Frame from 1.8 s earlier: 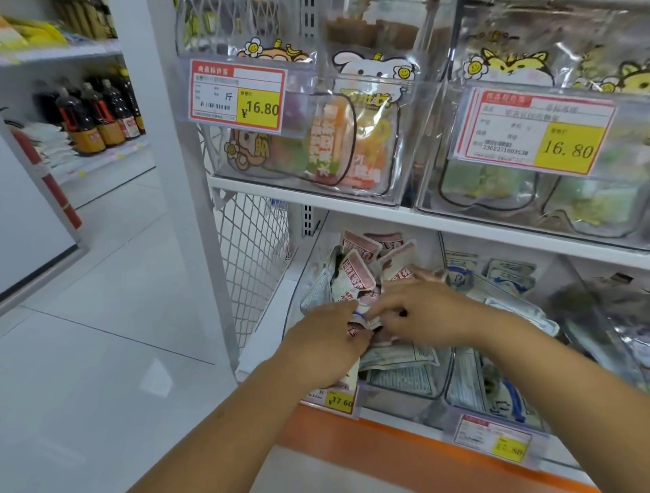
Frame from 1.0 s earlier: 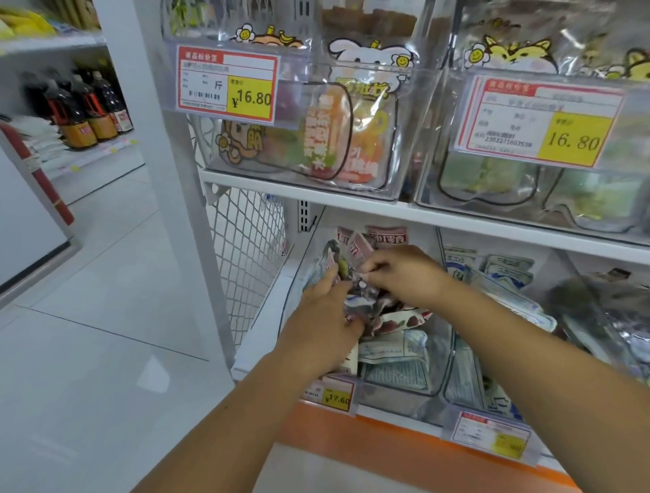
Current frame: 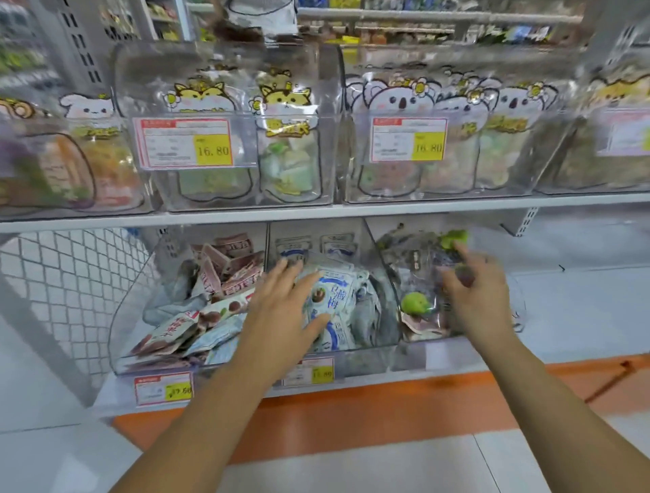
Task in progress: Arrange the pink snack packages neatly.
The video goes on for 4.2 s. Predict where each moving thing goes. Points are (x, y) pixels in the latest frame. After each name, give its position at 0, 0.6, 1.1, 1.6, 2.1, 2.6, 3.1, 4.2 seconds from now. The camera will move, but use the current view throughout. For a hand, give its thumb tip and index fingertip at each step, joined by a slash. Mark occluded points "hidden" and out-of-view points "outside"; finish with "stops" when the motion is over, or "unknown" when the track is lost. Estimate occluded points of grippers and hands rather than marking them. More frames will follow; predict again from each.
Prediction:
blue and white snack packet: (218, 333) (218, 333) (213, 331) (251, 292) (302, 290) stops
blue and white snack packet: (223, 352) (223, 352) (223, 352) (223, 352) (223, 352) (229, 342) (212, 323) (290, 265)
left hand: (329, 306)/(317, 262) (215, 324)/(211, 286) (178, 349)/(185, 318) (239, 301)/(230, 289) (199, 311)/(202, 290) (164, 374)/(164, 314) (181, 361)/(171, 310) (142, 323)/(124, 284)
right hand: (440, 266)/(451, 242) (291, 308)/(281, 282) (227, 329)/(221, 309) (262, 301)/(267, 254) (277, 291)/(274, 273) (210, 353)/(213, 332) (206, 312)/(214, 317) (202, 290)/(193, 281)

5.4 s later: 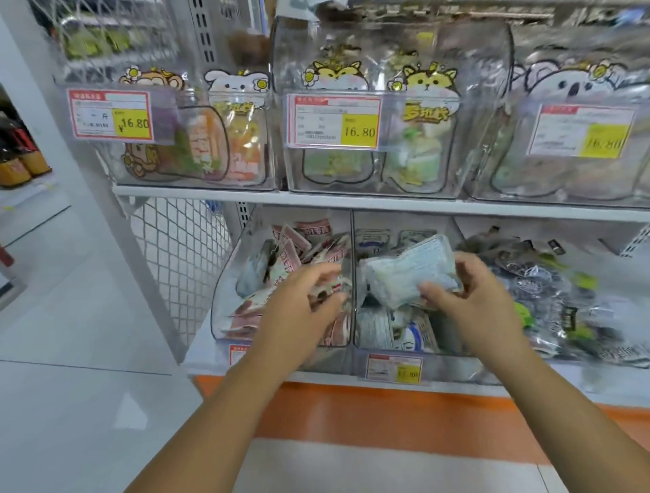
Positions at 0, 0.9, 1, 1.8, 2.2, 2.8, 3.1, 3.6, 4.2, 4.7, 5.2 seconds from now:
blue and white snack packet: (411, 270) (370, 246) (370, 246) hidden hidden hidden hidden hidden hidden hidden hidden
blue and white snack packet: (254, 274) (237, 283) (233, 285) (414, 278) (407, 280) stops
blue and white snack packet: hidden hidden hidden hidden (234, 271) (254, 267) (286, 277) (393, 274) hidden hidden hidden
bunch of pink snack packets: (295, 280) (295, 280) (295, 280) (295, 280) (287, 284) (300, 298) (300, 298) (300, 298) (296, 284) (303, 283) (296, 278)
left hand: (343, 292)/(346, 263) (216, 308)/(227, 280) (217, 309)/(228, 281) (289, 284)/(288, 250) (229, 296)/(217, 257) (228, 293)/(222, 262) (283, 278)/(268, 247) (268, 282)/(253, 242) (220, 312)/(223, 275) stops
right hand: (420, 284)/(429, 259) (244, 297)/(245, 268) (245, 295)/(247, 284) (426, 269)/(451, 251) (282, 274)/(273, 266) (281, 263)/(267, 240) (316, 287)/(298, 255) (405, 282)/(418, 253) (282, 328)/(251, 292) (286, 256)/(279, 252) (274, 336)/(246, 315)

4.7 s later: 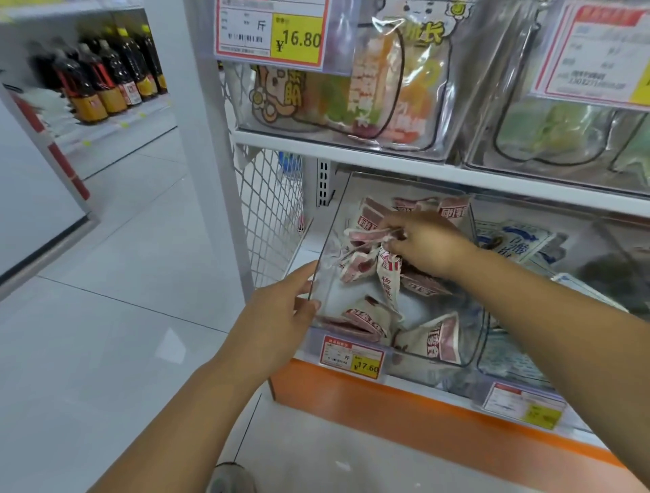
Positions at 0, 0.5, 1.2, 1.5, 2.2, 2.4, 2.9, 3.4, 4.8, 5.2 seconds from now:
bunch of pink snack packets: (398, 274) (395, 268) (387, 278) (391, 271) (388, 275) (387, 279) (387, 281) (406, 269) stops
bunch of blue and white snack packets: (528, 290) (528, 290) (528, 290) (528, 290) (528, 290) (528, 290) (528, 290) (528, 290) (529, 305) (542, 308)
left hand: (316, 298)/(325, 256) (320, 297)/(337, 257) (324, 282)/(325, 246) (323, 281)/(329, 245) (326, 283)/(328, 247) (322, 285)/(324, 247) (322, 285)/(324, 245) (387, 281)/(391, 227) (560, 353)/(533, 274) (566, 282)/(575, 257)
right hand: (387, 241)/(378, 234) (365, 330)/(333, 300) (382, 270)/(390, 224) (368, 287)/(357, 269) (366, 295)/(376, 251) (376, 334)/(374, 264) (429, 333)/(398, 277) (496, 279)/(482, 245) (542, 293)/(545, 272) (559, 335)/(539, 300)

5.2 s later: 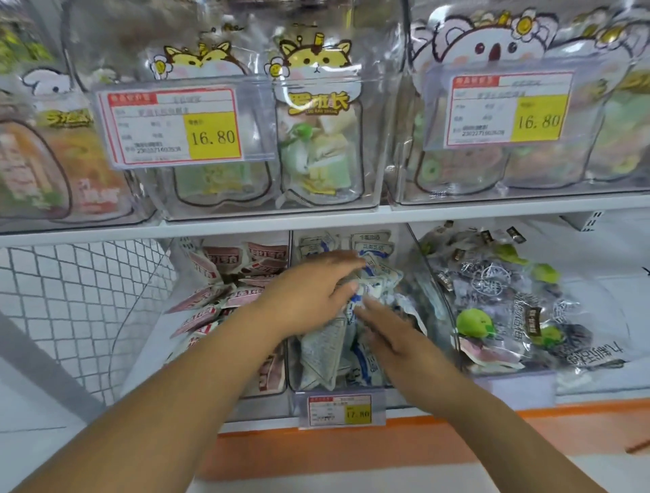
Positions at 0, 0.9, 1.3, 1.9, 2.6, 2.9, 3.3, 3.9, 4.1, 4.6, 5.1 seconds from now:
left hand: (358, 281)/(369, 254) (339, 323)/(343, 290) (316, 346)/(301, 275) (303, 360)/(291, 282) (302, 359)/(291, 281) (301, 345)/(293, 279) (300, 346)/(296, 282) (383, 339)/(377, 278) (410, 346)/(411, 299) (399, 318)/(403, 280) (367, 325)/(351, 287)
right hand: (364, 331)/(348, 302) (380, 340)/(376, 318) (371, 282)/(388, 257) (356, 339)/(356, 299) (325, 331)/(320, 300) (306, 299)/(314, 279) (337, 292)/(339, 263) (413, 324)/(384, 316) (431, 346)/(415, 335) (433, 341)/(414, 334) (428, 340)/(407, 317)

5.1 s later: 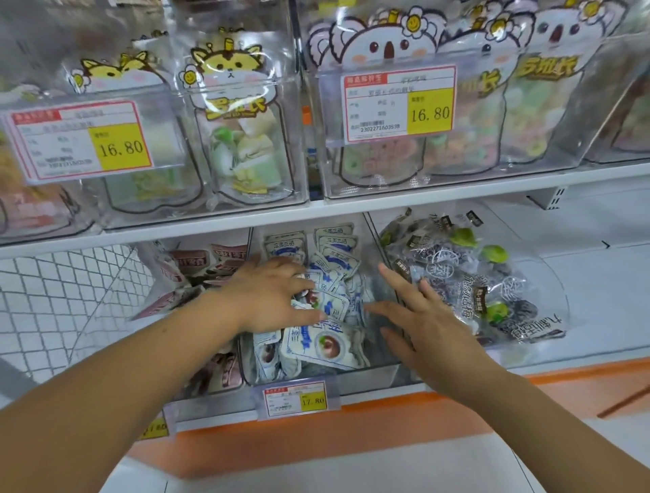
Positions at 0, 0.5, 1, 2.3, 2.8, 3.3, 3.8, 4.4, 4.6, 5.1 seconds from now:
pink and white snack packet: hidden (430, 331) (430, 331) (363, 271) (367, 265) (451, 305) (446, 317) (388, 289) (380, 314) (384, 319)
bunch of clear plum packets: (462, 274) (434, 276) (443, 276) (448, 270) (448, 265) (448, 258) (435, 261) (448, 272) stops
left hand: (326, 315)/(315, 280) (422, 297)/(412, 250) (427, 309)/(414, 260) (330, 242)/(338, 246) (338, 235)/(347, 239) (431, 295)/(427, 298) (427, 330)/(418, 273) (361, 292)/(367, 279) (357, 310)/(362, 299) (359, 310)/(366, 297)
right hand: (382, 325)/(363, 304) (427, 324)/(438, 246) (463, 268)/(468, 224) (447, 324)/(441, 295) (443, 303)/(439, 280) (474, 293)/(481, 267) (434, 313)/(433, 296) (467, 314)/(469, 327) (459, 318)/(469, 319) (449, 328)/(459, 321)

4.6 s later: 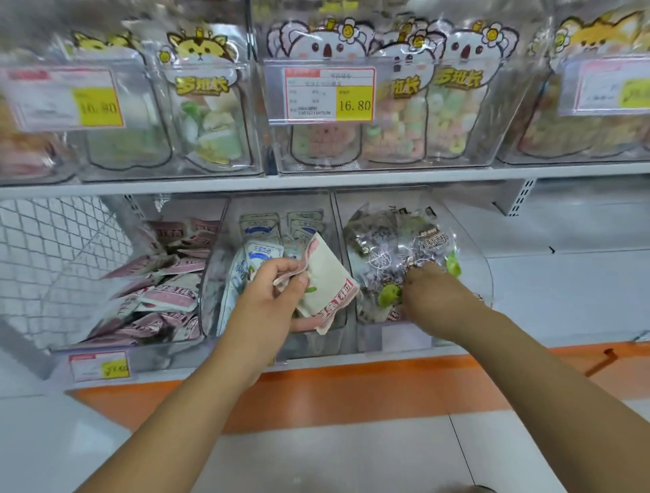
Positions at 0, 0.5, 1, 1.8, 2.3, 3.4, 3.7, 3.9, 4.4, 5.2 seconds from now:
pink and white snack packet: (323, 280) (325, 283) (323, 264) (216, 303) (121, 287) (155, 277) stops
pink and white snack packet: hidden hidden (390, 296) (257, 290) (181, 255) (198, 255) stops
bunch of clear plum packets: (398, 256) (398, 254) (396, 248) (396, 248) (396, 248) (389, 267) (395, 262) (392, 262) (389, 258) (406, 265)
left hand: (303, 274)/(307, 265) (305, 275)/(311, 263) (310, 252)/(312, 240) (210, 277)/(195, 252) (116, 285)/(92, 255) (365, 283)/(348, 238) (378, 283)/(363, 233) (383, 295)/(362, 232) (376, 289)/(364, 232) (410, 275)/(417, 222)
right hand: (402, 297)/(412, 300) (393, 306)/(404, 301) (389, 272)/(392, 280) (236, 265)/(221, 258) (202, 253)/(188, 237) (375, 234)/(381, 201) (419, 295)/(409, 248) (419, 303)/(406, 236) (413, 261)/(403, 225) (437, 286)/(433, 227)

